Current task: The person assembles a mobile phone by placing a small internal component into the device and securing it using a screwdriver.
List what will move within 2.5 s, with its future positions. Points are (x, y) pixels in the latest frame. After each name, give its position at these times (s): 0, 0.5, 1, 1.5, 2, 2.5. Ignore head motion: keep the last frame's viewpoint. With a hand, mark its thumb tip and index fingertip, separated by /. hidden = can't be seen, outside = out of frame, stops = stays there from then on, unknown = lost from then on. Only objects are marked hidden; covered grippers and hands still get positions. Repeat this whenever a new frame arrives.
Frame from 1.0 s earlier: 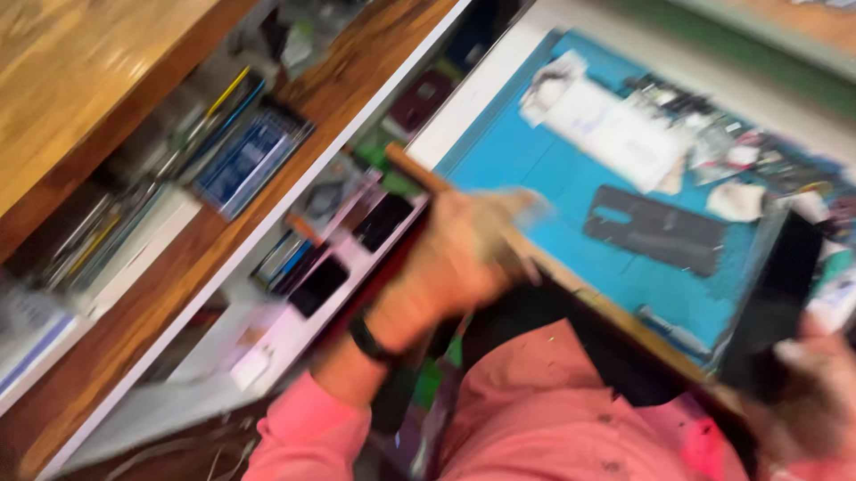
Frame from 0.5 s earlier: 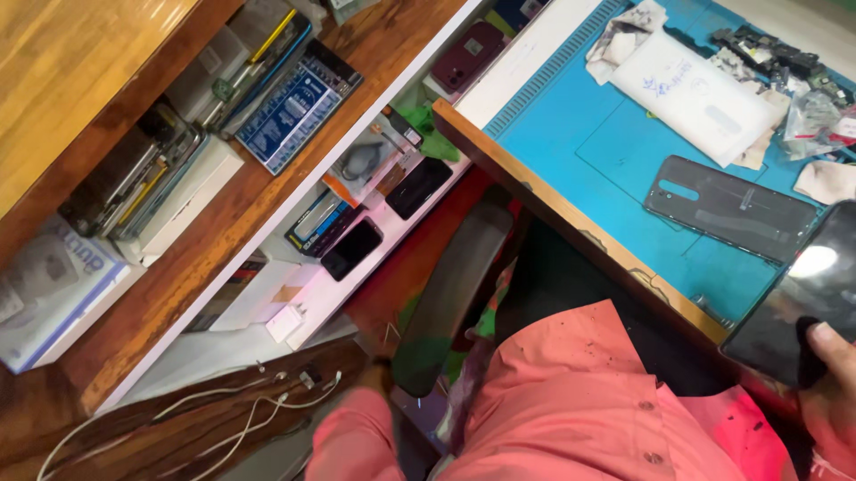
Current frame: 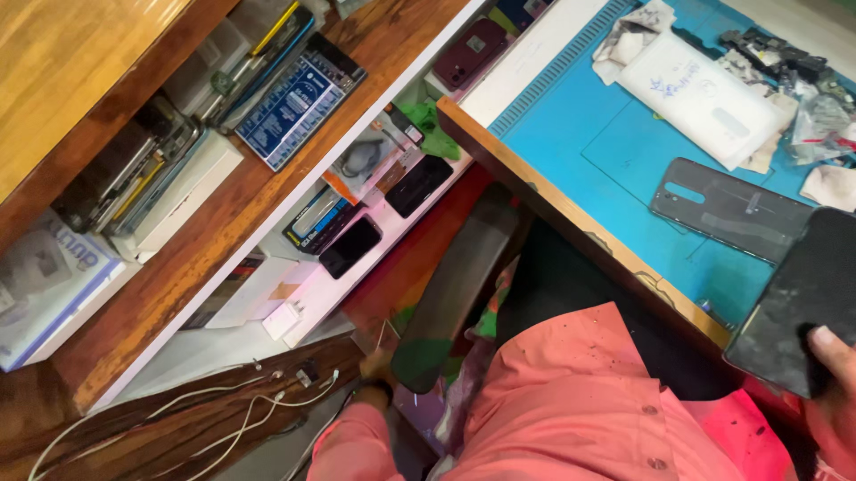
black smartphone: (802, 305) (780, 307) (788, 348) (598, 364) outside (672, 395)
white charging cable: (380, 342) (373, 303) (385, 283) (567, 369) (564, 371) (573, 408)
left hand: (404, 356)/(404, 362) (391, 261)/(403, 266) (399, 257)/(413, 251) (488, 425)/(508, 421) (454, 354)/(460, 359) (698, 292)/(712, 309)
right hand: (813, 343)/(797, 352) (800, 343)/(787, 332) (809, 356)/(788, 332) (627, 384)/(564, 327) outside/(854, 380) (690, 418)/(647, 364)

